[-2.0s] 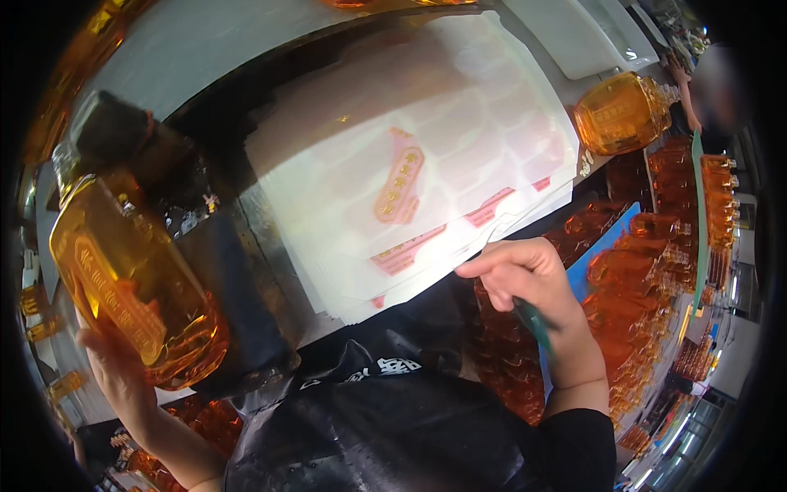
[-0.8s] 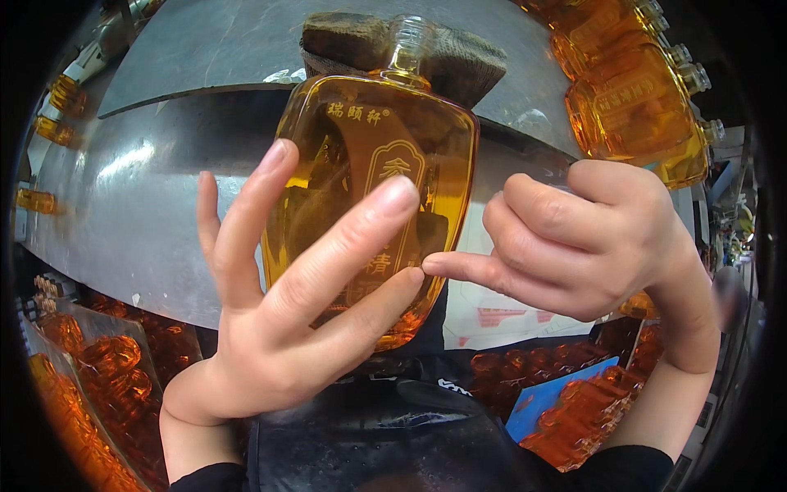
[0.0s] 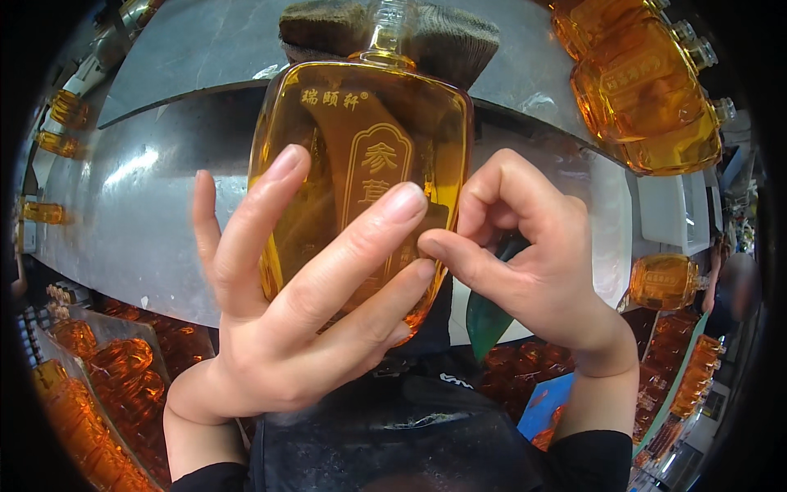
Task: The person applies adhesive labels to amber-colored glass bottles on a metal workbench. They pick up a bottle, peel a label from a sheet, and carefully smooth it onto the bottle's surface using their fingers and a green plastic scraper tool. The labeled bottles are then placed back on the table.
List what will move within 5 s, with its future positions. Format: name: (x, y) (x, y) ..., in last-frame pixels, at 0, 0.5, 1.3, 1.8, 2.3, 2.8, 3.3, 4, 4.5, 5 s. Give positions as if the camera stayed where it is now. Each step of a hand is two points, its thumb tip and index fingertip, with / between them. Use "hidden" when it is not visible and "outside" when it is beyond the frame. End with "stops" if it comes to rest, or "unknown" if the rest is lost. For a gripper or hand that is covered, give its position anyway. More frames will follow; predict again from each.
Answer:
amber glass bottle: (360, 191) (361, 185) (375, 200) (375, 200) (375, 200) (375, 200) (375, 200) (375, 200) (395, 260) outside
green plastic scraper: (488, 314) (483, 317) hidden hidden (575, 255) (517, 261) (506, 213) (485, 363) (582, 266) hidden
small pink label with fine print: (430, 236) (414, 256) (411, 263) (411, 272) (412, 255) (412, 255) (412, 255) (412, 255) hidden hidden
left hand: (375, 309)/(398, 278) (393, 319)/(399, 280) (420, 234)/(417, 99) (430, 237)/(426, 103) (401, 327)/(391, 250) (402, 339)/(394, 274) (404, 340)/(393, 276) (365, 360)/(337, 273) (241, 235)/(382, 139) (148, 220)/(193, 191)
right hand: (429, 246)/(468, 224) (424, 252)/(468, 228) (448, 310)/(421, 270) (454, 312)/(426, 272) (602, 180)/(544, 174) (488, 293)/(532, 190) (497, 224)/(541, 133) (495, 372)/(512, 333) (481, 130)/(464, 103) unknown

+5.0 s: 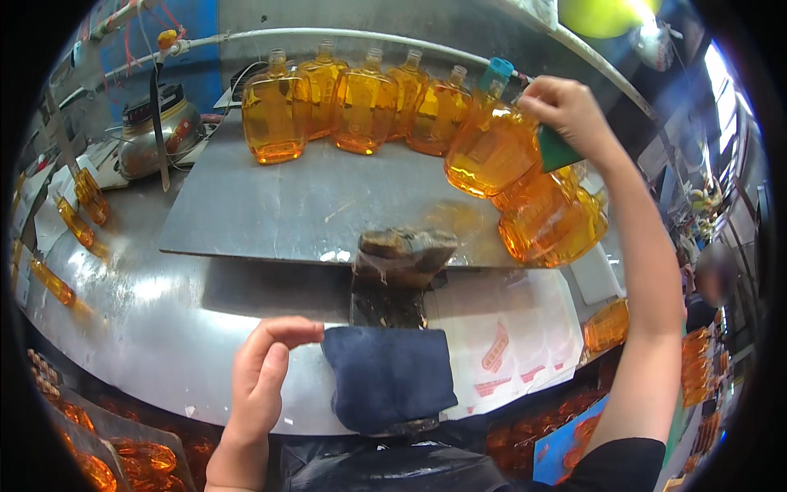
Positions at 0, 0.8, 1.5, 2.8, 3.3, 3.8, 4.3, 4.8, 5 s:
amber glass bottle: (494, 150) (459, 166) stops
amber glass bottle: (90, 196) (90, 196) (92, 200) (386, 342) (376, 345) (414, 334) (403, 338) stops
green plastic scraper: (557, 149) (465, 186) (309, 255) (504, 356) (508, 300) (503, 312) (528, 377) (477, 346) (472, 385)
pink label with gold lettering: hidden hidden hidden (484, 323) (486, 309) (489, 290) (465, 372) (415, 336) (411, 336)
left hand: (282, 342)/(309, 328) (111, 324)/(108, 309) (92, 187)/(76, 194) (354, 305)/(355, 294) (317, 312)/(314, 285) (385, 325)/(392, 277) (351, 380)/(376, 364) (394, 366)/(404, 303) (399, 370)/(397, 289)
right hand: (522, 101)/(528, 103) (264, 419)/(209, 415) (328, 211)/(297, 192) (503, 323)/(492, 305) (481, 290)/(474, 276) (494, 284)/(497, 276) (482, 333)/(482, 327) (437, 336)/(439, 287) (427, 380)/(421, 305)

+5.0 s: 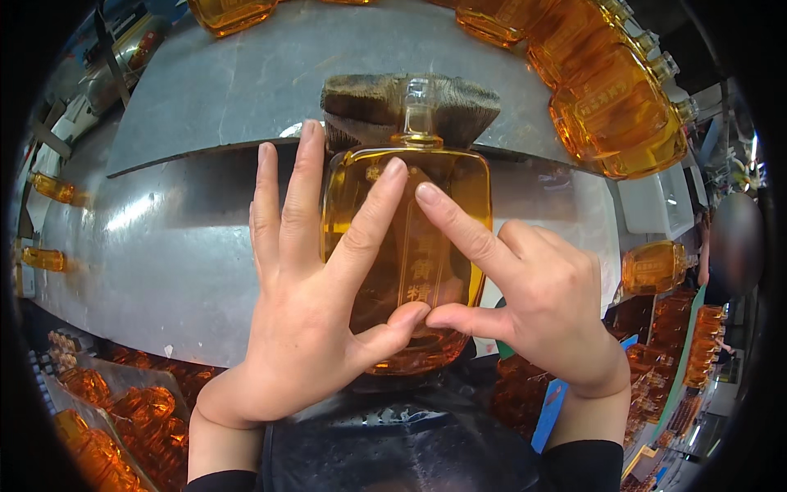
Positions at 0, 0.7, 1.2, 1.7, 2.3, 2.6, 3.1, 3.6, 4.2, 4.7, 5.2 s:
green plastic scraper: (505, 347) (508, 349) (558, 322) (498, 348) (507, 346) (618, 174) (443, 182) (487, 229) (454, 372) (341, 367) (449, 386)
left hand: (398, 303)/(394, 173) (417, 315)/(397, 175) (251, 239)/(228, 140) (382, 299)/(388, 194) (417, 312)/(399, 181) (422, 312)/(395, 172) (422, 319)/(348, 158) (377, 309)/(321, 178) (376, 302)/(320, 165) (278, 260)/(278, 168) (238, 225)/(252, 148)
right hand: (438, 323)/(437, 201) (442, 321)/(438, 194) (527, 250)/(539, 165) (443, 306)/(444, 199) (445, 312)/(450, 187) (648, 104)/(572, 94) (473, 164)/(464, 97) (517, 258)/(488, 251) (477, 346)/(468, 329) (408, 310)/(382, 308) (417, 336)/(452, 325)

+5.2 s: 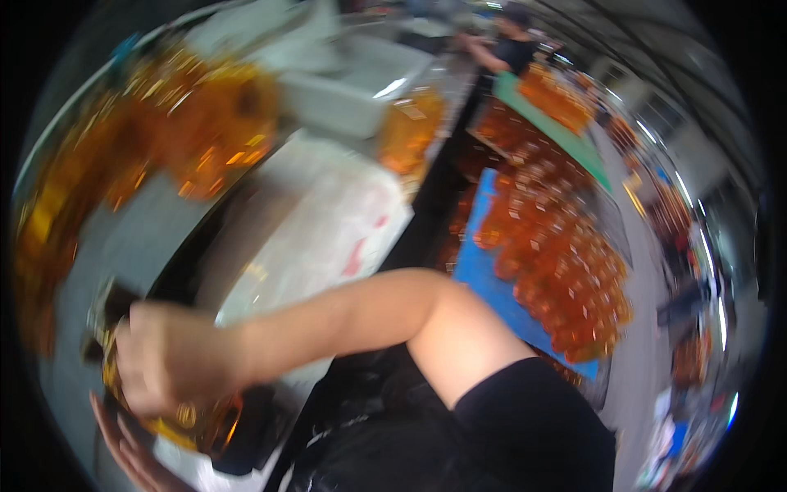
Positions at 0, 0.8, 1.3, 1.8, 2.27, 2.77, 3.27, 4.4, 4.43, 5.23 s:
amber glass bottle: (184, 412) (210, 457) hidden hidden hidden hidden hidden hidden hidden hidden
green plastic scraper: (238, 434) (336, 369) (314, 264) (315, 234) (284, 196) hidden hidden (374, 243) (371, 246) (337, 457)
left hand: (112, 440)/(96, 408) (129, 463)/(120, 457) unknown
right hand: (175, 428)/(175, 411) (340, 373)/(328, 358) (316, 268)/(311, 256) (308, 238)/(306, 223) (274, 199)/(278, 186) unknown

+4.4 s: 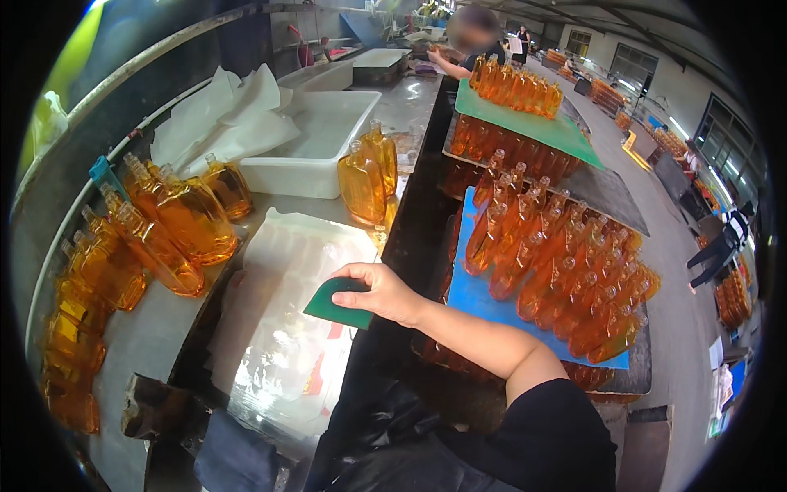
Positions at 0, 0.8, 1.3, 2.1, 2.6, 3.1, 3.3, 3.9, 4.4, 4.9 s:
amber glass bottle: hidden outside (192, 435) (189, 444) (199, 449) (205, 463) (206, 459) (203, 464) hidden hidden
green plastic scraper: (339, 303) outside (262, 447) (338, 360) (365, 253) (398, 135) (359, 96) (311, 226) (294, 241) (298, 226)
pink label with gold lettering: hidden hidden hidden hidden hidden (259, 243) (259, 243) (259, 243) (261, 244) (224, 292)
white backing paper sheet: (291, 320) (291, 320) (291, 320) (295, 331) (332, 236) (373, 155) (365, 136) (231, 127) stops
left hand: (276, 350)/(265, 323) (90, 460)/(82, 427) (124, 447)/(105, 433) (168, 483)/(156, 464) outside/(157, 477) (157, 483)/(153, 471) (160, 471)/(157, 459) (167, 481)/(164, 473) (166, 488)/(162, 485) (145, 456)/(123, 431)
right hand: (335, 299)/(326, 288) outside (208, 450)/(196, 430) (312, 392)/(308, 391) (334, 237)/(340, 205) (352, 128)/(347, 131) (318, 96)/(319, 99) (280, 218)/(287, 205) (274, 221)/(277, 219) (280, 195)/(287, 198)

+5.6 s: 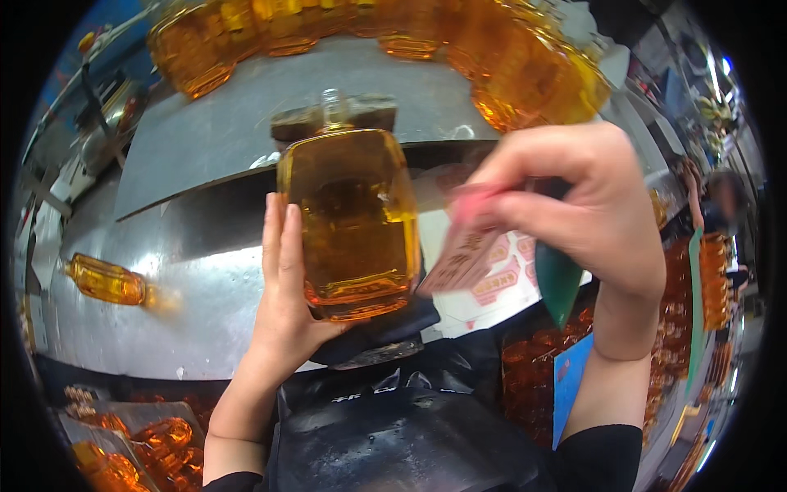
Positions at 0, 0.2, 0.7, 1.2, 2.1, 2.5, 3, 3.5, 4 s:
green plastic scraper: (557, 273) (443, 228) (434, 273) (439, 278) (444, 278) (446, 278) (486, 188) (364, 177) (374, 150)
pink label with gold lettering: (465, 250) (336, 216) (319, 190) (327, 205) (333, 210) (334, 205) (336, 200) (335, 199) (340, 211)
left hand: (360, 307)/(291, 202) (354, 307)/(298, 200) (347, 253)/(329, 159) (357, 255)/(328, 160) (349, 265)/(327, 171) (351, 263)/(315, 162) (371, 269)/(319, 160) (376, 279)/(295, 147) (294, 260)/(259, 177)
right hand: (477, 202)/(470, 197) (355, 186)/(355, 180) (380, 265)/(359, 171) (379, 264)/(354, 165) (384, 266)/(352, 175) (385, 269)/(361, 164) (482, 129)/(468, 105) (398, 184)/(384, 131) (397, 186)/(373, 170)

